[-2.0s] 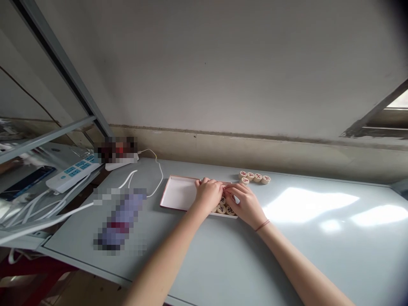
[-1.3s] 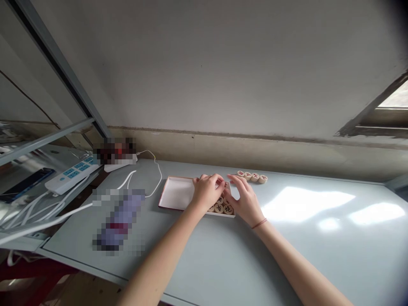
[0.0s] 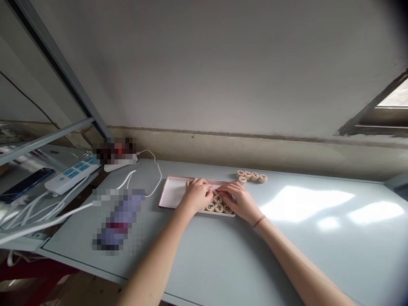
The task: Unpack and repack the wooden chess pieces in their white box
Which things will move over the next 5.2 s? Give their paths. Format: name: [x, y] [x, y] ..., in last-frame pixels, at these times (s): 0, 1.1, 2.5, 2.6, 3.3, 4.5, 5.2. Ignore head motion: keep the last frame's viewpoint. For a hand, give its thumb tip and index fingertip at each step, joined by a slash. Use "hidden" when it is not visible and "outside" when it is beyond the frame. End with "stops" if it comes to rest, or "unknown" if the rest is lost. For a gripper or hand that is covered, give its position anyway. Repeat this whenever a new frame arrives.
wooden chess piece with red character: hidden [227, 185] [252, 186] [252, 186] [251, 184] hidden hidden
wooden chess piece with red character: hidden [219, 185] [210, 177] [211, 178] [226, 191] [252, 182] [250, 180]
left hand: [211, 190]/[214, 189] [223, 184]/[227, 178] [215, 180]/[213, 174] [216, 181]/[213, 173] [229, 196]/[230, 183] [221, 191]/[226, 189] [219, 190]/[218, 192]
right hand: [223, 193]/[217, 192] [224, 191]/[222, 183] [249, 191]/[251, 191] [250, 190]/[251, 190] [228, 193]/[228, 188] [251, 186]/[250, 182] [230, 189]/[226, 184]

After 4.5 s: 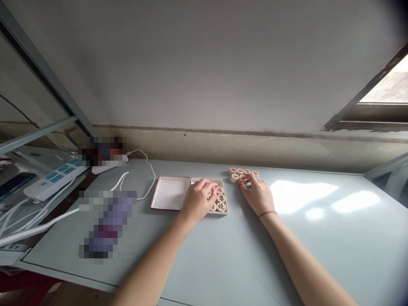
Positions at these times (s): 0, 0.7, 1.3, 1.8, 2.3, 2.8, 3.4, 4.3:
wooden chess piece with red character: hidden hidden hidden hidden [225, 187] [250, 181] [249, 184] hidden
wooden chess piece with red character: hidden hidden hidden hidden [212, 189] [204, 182] [208, 182] [216, 187]
left hand: [214, 190]/[219, 187] [212, 189]/[211, 191] [212, 190]/[211, 190] [212, 185]/[211, 187] [219, 186]/[220, 186] [208, 185]/[211, 178] [215, 185]/[213, 180] [217, 190]/[219, 178]
right hand: [243, 183]/[243, 179] [222, 187]/[219, 183] [217, 189]/[212, 190] [219, 189]/[215, 184] [224, 190]/[220, 179] [248, 181]/[252, 181] [250, 186]/[249, 186] [231, 185]/[231, 182]

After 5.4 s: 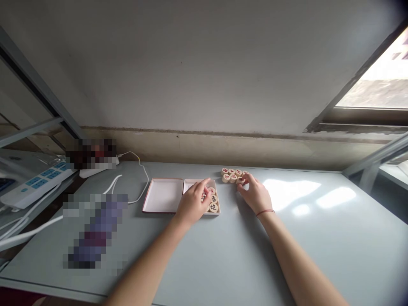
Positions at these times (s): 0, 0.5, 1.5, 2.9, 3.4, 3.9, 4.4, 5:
wooden chess piece with red character: hidden hidden hidden [255, 185] [251, 187] [248, 184] [246, 182] hidden
wooden chess piece with red character: hidden hidden hidden hidden [194, 183] [198, 183] [210, 193] [249, 181]
left hand: [208, 192]/[212, 180] [207, 188]/[208, 186] [213, 192]/[212, 191] [203, 186]/[211, 182] [197, 181]/[200, 179] [203, 186]/[202, 177] [214, 195]/[216, 182] [209, 194]/[213, 188]
right hand: [240, 184]/[241, 180] [230, 183]/[229, 179] [215, 187]/[216, 197] [251, 177]/[258, 174] [251, 185]/[253, 183] [247, 183]/[250, 182] [210, 193]/[209, 189] [248, 182]/[250, 182]

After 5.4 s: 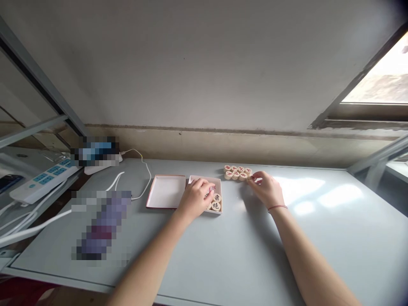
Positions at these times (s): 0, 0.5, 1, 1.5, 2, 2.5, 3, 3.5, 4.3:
wooden chess piece with black character: hidden hidden hidden hidden hidden [217, 186] [221, 180] [229, 182] [231, 183]
wooden chess piece with black character: hidden hidden hidden hidden [193, 195] [198, 177] [204, 180] [209, 184] hidden
left hand: [212, 190]/[216, 187] [204, 217]/[205, 185] [201, 211]/[202, 197] [196, 189]/[196, 192] [196, 194]/[196, 198] [201, 178]/[202, 174] [207, 177]/[208, 176] [211, 187]/[212, 176] [192, 184]/[193, 178]
right hand: [249, 179]/[252, 179] [249, 178]/[249, 173] [216, 184]/[221, 197] [217, 184]/[223, 198] [216, 184]/[222, 199] [213, 188]/[213, 182] [222, 184]/[223, 181] [222, 185]/[225, 181] [232, 187]/[230, 183]

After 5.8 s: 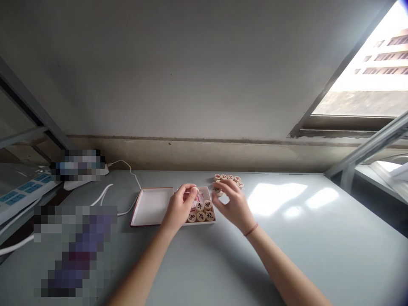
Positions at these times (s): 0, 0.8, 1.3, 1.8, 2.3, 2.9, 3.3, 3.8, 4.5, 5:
wooden chess piece with black character: [193, 190] [208, 199] [229, 192] hidden hidden [228, 189] stops
wooden chess piece with black character: hidden hidden hidden [199, 206] [221, 184] [236, 191] [236, 192] hidden hidden hidden
wooden chess piece with black character: hidden hidden hidden hidden hidden hidden [208, 201] [236, 191] stops
wooden chess piece with black character: hidden hidden hidden hidden hidden hidden hidden hidden [215, 199] [237, 189]
left hand: [196, 189]/[197, 189] [204, 204]/[210, 189] [200, 203]/[203, 202] [198, 204]/[202, 204] [201, 196]/[202, 197] [196, 204]/[197, 209] [202, 196]/[202, 198] [201, 200]/[205, 203] [205, 201]/[205, 203] [206, 203]/[208, 204]
right hand: [216, 193]/[212, 186] [206, 203]/[205, 198] [230, 195]/[229, 192] [221, 193]/[220, 191] [222, 194]/[219, 187] [236, 190]/[234, 191] [206, 204]/[203, 197] [238, 195]/[238, 193] [217, 204]/[212, 199] [237, 192]/[236, 190]

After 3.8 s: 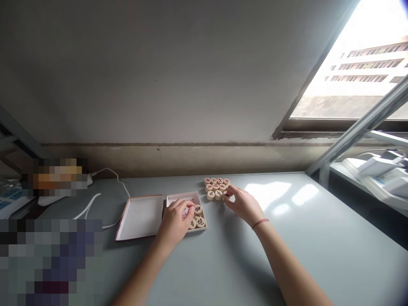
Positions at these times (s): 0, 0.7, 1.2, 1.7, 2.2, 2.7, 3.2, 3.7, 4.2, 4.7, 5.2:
wooden chess piece with black character: hidden [206, 205] [227, 193] [232, 198] [233, 199] hidden hidden hidden hidden hidden hidden
wooden chess piece with black character: hidden hidden hidden hidden [200, 206] [233, 195] stops
wooden chess piece with black character: hidden hidden hidden hidden hidden hidden [173, 227] [173, 227] [171, 228] [180, 212] [179, 206]
wooden chess piece with black character: hidden hidden hidden hidden hidden hidden hidden hidden hidden [190, 216] [214, 206]
left hand: [192, 207]/[195, 210] [195, 208]/[196, 210] [196, 210]/[199, 211] [194, 210]/[196, 215] [197, 203]/[196, 206] [190, 202]/[193, 203] [174, 200]/[178, 204] [177, 233]/[182, 223] [176, 235]/[177, 231] [191, 213]/[190, 211] [185, 207]/[185, 205]
right hand: [229, 198]/[228, 197] [207, 210]/[202, 204] [227, 196]/[226, 194] [237, 197]/[236, 194] [201, 210]/[197, 203] [235, 199]/[236, 196] [225, 194]/[225, 192] [193, 233]/[196, 220] [192, 229]/[193, 216] [189, 220]/[186, 209] [216, 208]/[214, 205]

